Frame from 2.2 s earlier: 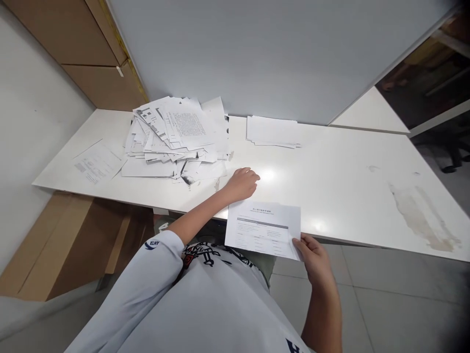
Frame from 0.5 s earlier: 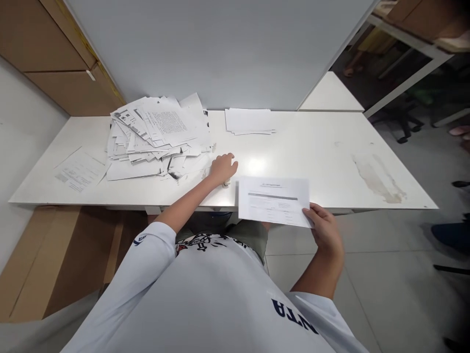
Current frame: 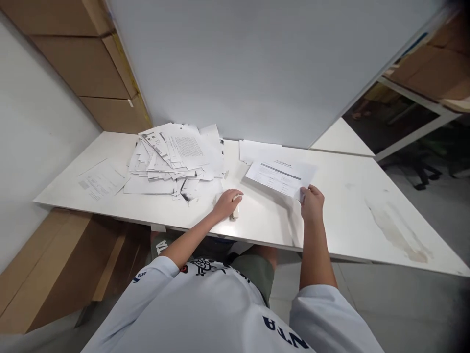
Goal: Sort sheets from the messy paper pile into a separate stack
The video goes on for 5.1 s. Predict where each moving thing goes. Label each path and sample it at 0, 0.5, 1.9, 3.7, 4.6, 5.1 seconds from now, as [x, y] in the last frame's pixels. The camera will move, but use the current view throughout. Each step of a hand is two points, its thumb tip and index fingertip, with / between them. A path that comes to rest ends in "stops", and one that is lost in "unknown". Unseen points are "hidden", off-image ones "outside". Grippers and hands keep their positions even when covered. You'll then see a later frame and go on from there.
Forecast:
printed form with dark bar: [281, 176] [263, 152] stops
sheets with dense text: [187, 147] [187, 147] [195, 158] [257, 190] [312, 221] [294, 210]
left hand: [242, 198]/[245, 196] [241, 201]/[243, 201] [190, 172]/[196, 168] [251, 205]/[262, 197] [277, 205]/[274, 191] [266, 203]/[266, 204]

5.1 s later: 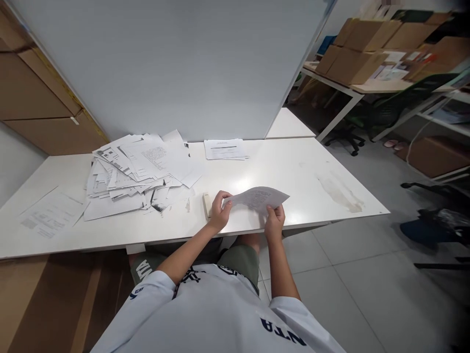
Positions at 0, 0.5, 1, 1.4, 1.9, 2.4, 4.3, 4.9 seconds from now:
sheets with dense text: [256, 199] [255, 218] [242, 237] [228, 238] [238, 232] [236, 230] [224, 153] [224, 153]
mostly blank white sheets: hidden hidden hidden hidden hidden hidden [181, 179] [191, 176]
right hand: [268, 205]/[268, 198] [278, 217]/[277, 217] [263, 229]/[263, 230] [252, 233]/[249, 230] [261, 229]/[258, 224] [259, 227]/[255, 224] [243, 200]/[243, 194] [213, 189]/[211, 184]

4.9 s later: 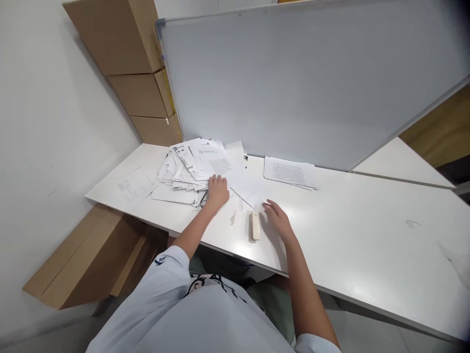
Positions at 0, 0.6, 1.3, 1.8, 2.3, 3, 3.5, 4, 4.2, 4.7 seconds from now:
mostly blank white sheets: [246, 184] [243, 176] [262, 190] [324, 231] [329, 242] [326, 236] [327, 243] [296, 278] [290, 273] [288, 265]
left hand: [227, 188]/[226, 181] [240, 194]/[244, 194] [250, 179]/[247, 177] [279, 201]/[289, 200] [299, 217]/[290, 216] [297, 228]/[288, 212] [296, 229]/[289, 219] [262, 219]/[262, 209] [266, 212]/[268, 205] [280, 216]/[282, 213]
right hand: [267, 205]/[265, 199] [257, 205]/[250, 193] [278, 198]/[275, 200] [364, 253]/[359, 256] unknown

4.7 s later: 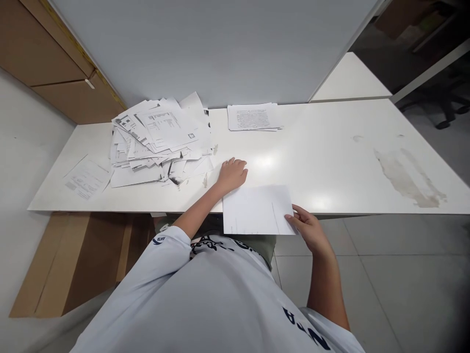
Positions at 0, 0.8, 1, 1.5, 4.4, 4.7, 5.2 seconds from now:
mostly blank white sheets: [258, 210] [257, 211] [268, 212] [287, 118] [249, 124] stops
printed sheets with square code: [166, 126] [166, 126] [166, 126] [166, 126] [184, 142] [183, 140] [181, 145]
left hand: [245, 170]/[247, 166] [246, 167]/[250, 163] [229, 157]/[237, 152] [224, 162]/[225, 157] [182, 162]/[169, 144] [182, 157]/[173, 149] [185, 161]/[189, 158]
right hand: [285, 214]/[283, 206] [283, 215]/[283, 208] [299, 217]/[300, 213] [306, 124]/[304, 121] [269, 159]/[268, 154] [193, 162]/[195, 151] [198, 157]/[192, 153]

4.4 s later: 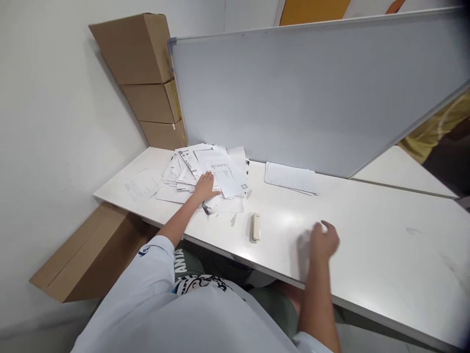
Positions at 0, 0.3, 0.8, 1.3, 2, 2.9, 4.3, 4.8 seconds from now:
printed sheets with square code: [226, 176] [226, 175] [224, 178] [227, 212] [219, 218] [212, 222] [270, 267] [273, 269]
left hand: [220, 192]/[214, 175] [222, 188]/[216, 179] [225, 193]/[229, 191] [208, 198]/[214, 197] [182, 212]/[185, 210] [171, 210]/[176, 210] [271, 217]/[281, 223] [268, 215]/[279, 220]
right hand: [307, 216]/[306, 211] [230, 196]/[234, 187] [237, 192]/[231, 187] [242, 225]/[230, 219] [233, 228]/[234, 226] [227, 240]/[230, 235] [295, 283]/[297, 273] [297, 282]/[299, 276]

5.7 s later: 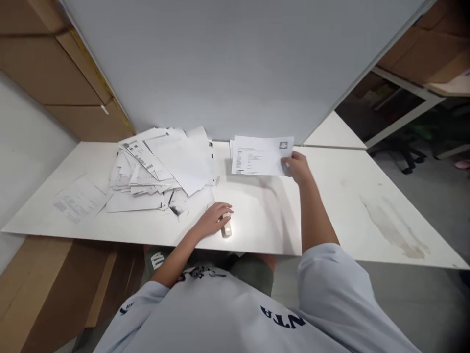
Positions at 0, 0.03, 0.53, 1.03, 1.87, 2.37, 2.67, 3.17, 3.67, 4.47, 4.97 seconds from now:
sheet with light print: [185, 162] [185, 162] [185, 162] [187, 171] [267, 194] hidden hidden hidden hidden hidden hidden
printed form with tables: hidden hidden hidden hidden [178, 166] [261, 209] [280, 232] [280, 218] [296, 223] [271, 247] [255, 257]
left hand: [229, 218]/[234, 216] [229, 218]/[234, 216] [219, 210]/[225, 203] [191, 195]/[194, 187] [194, 189]/[192, 183] [258, 231]/[260, 230] [273, 267]/[275, 259] [264, 217]/[267, 201] [264, 210]/[270, 206] [239, 203]/[246, 193] [241, 211]/[244, 204]
right hand: [282, 163]/[281, 160] [276, 160]/[275, 158] [269, 172]/[276, 165] [276, 200]/[279, 195] [284, 201]/[282, 197] unknown

